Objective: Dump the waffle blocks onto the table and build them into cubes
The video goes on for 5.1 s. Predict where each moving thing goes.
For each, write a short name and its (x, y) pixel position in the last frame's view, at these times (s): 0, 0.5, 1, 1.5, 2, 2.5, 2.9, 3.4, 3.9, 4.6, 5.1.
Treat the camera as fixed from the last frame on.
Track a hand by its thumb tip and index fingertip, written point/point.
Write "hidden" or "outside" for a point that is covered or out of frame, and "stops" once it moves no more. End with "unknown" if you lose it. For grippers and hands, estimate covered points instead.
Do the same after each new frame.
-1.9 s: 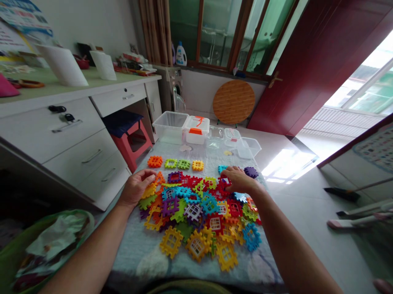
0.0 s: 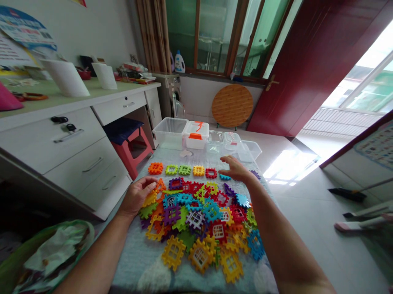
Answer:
blue waffle block: (256, 244) (256, 244) (256, 244) (256, 244) (256, 244) (252, 243) (260, 236) (256, 235) (258, 233) (254, 229) (254, 229)
pile of colorful waffle blocks: (199, 221) (199, 221) (199, 221) (199, 221) (199, 221) (202, 221) (202, 218) (202, 214) stops
left hand: (157, 184)/(157, 182) (158, 184)/(158, 182) (153, 182)/(153, 181) (156, 183)/(156, 182) (162, 188)/(161, 184) (190, 239)/(194, 211) (200, 265)/(208, 229) (202, 262)/(211, 234) (207, 246)/(213, 225) (168, 201)/(170, 189) (150, 185)/(153, 184)
right hand: (220, 173)/(219, 162) (245, 194)/(244, 187) (211, 180)/(208, 169) (212, 179)/(210, 167) (251, 204)/(248, 194) (236, 251)/(237, 210) (219, 240)/(219, 210) (217, 289)/(216, 233) (219, 247)/(216, 221) (247, 205)/(241, 192) (258, 213)/(247, 193)

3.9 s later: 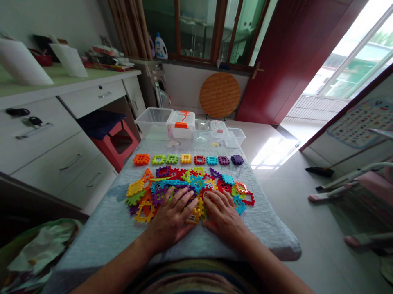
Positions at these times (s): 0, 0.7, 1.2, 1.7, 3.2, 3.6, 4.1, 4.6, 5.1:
blue waffle block: (239, 205) (236, 203) (236, 203) (236, 203) (239, 188) (231, 184) (229, 183) (228, 182) (212, 158)
left hand: (194, 221)/(199, 203) (153, 186)/(155, 175) (135, 174)/(139, 173) (136, 175)/(139, 174) (141, 178)/(141, 176) stops
right hand: (205, 221)/(202, 199) (230, 184)/(225, 173) (239, 190)/(230, 174) (237, 193)/(227, 177) (240, 196)/(237, 183) (237, 190)/(230, 177) (232, 191)/(224, 178) (231, 189)/(224, 178) (215, 164)/(212, 154)

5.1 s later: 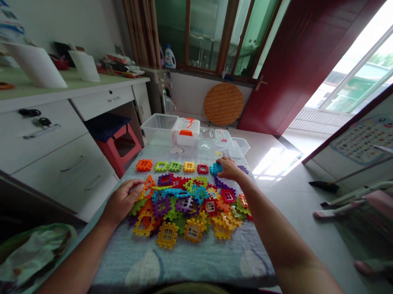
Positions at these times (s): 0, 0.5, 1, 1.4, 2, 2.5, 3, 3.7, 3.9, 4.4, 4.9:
blue waffle block: hidden hidden (199, 195) (199, 195) (207, 187) (203, 186) (198, 185) (206, 188) (208, 186) stops
right hand: (219, 174)/(216, 164) (216, 175)/(213, 166) (216, 176)/(212, 164) (207, 192)/(201, 184) (213, 183)/(213, 180) (188, 198)/(183, 196) (207, 185)/(205, 184) (216, 190)/(211, 189) (212, 190)/(207, 182) (217, 189)/(205, 179) (215, 191)/(205, 178)

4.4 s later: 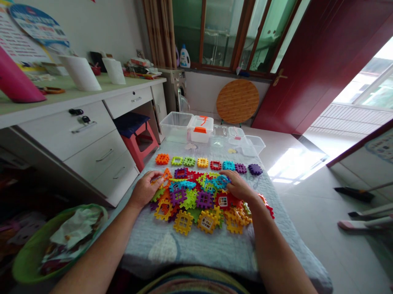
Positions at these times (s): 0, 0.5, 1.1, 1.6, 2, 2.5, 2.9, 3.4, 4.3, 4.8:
blue waffle block: (221, 182) (222, 182) (223, 180) (218, 183) (218, 183) (219, 171) (214, 161) (229, 159) (229, 164) (229, 164)
right hand: (230, 185)/(218, 175) (228, 187)/(218, 174) (228, 186)/(219, 174) (224, 190)/(213, 180) (225, 191)/(212, 180) (222, 180)/(215, 169) (216, 169)/(214, 159) (233, 165)/(228, 157) (230, 171)/(228, 158) (226, 184)/(223, 183)

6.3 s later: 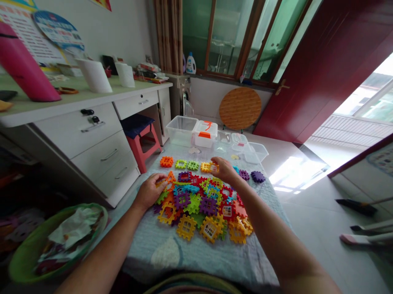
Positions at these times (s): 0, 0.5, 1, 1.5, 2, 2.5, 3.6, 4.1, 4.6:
yellow waffle block with white window: (214, 168) (205, 166) stops
purple waffle block: (185, 176) (185, 176) (185, 176) (185, 176) (185, 176) (185, 176) (184, 176) (188, 173) (260, 168)
right hand: (212, 173)/(210, 162) (206, 171)/(203, 161) (222, 177)/(219, 168) (235, 193)/(230, 189) (234, 193)/(229, 192) (234, 193)/(230, 193) (186, 179)/(184, 174) (190, 178)/(186, 169) (261, 175)/(255, 165)

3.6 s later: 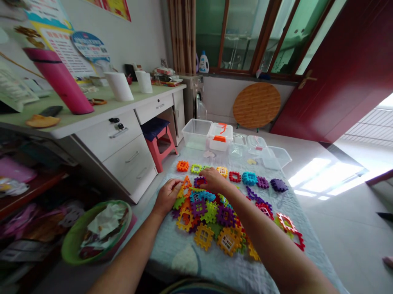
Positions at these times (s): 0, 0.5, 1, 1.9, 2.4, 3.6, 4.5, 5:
purple waffle block: (200, 181) (203, 180) (283, 177) (279, 184) (277, 184) (280, 186) stops
red waffle block: hidden hidden (204, 182) (204, 182) (204, 182) (203, 181) (203, 181) (233, 177)
right hand: (201, 185)/(199, 179) (206, 185)/(202, 175) (284, 184)/(276, 172) (283, 191)/(273, 178) (281, 192)/(272, 180) (206, 183)/(206, 181) (207, 185)/(204, 180) (235, 184)/(231, 184)

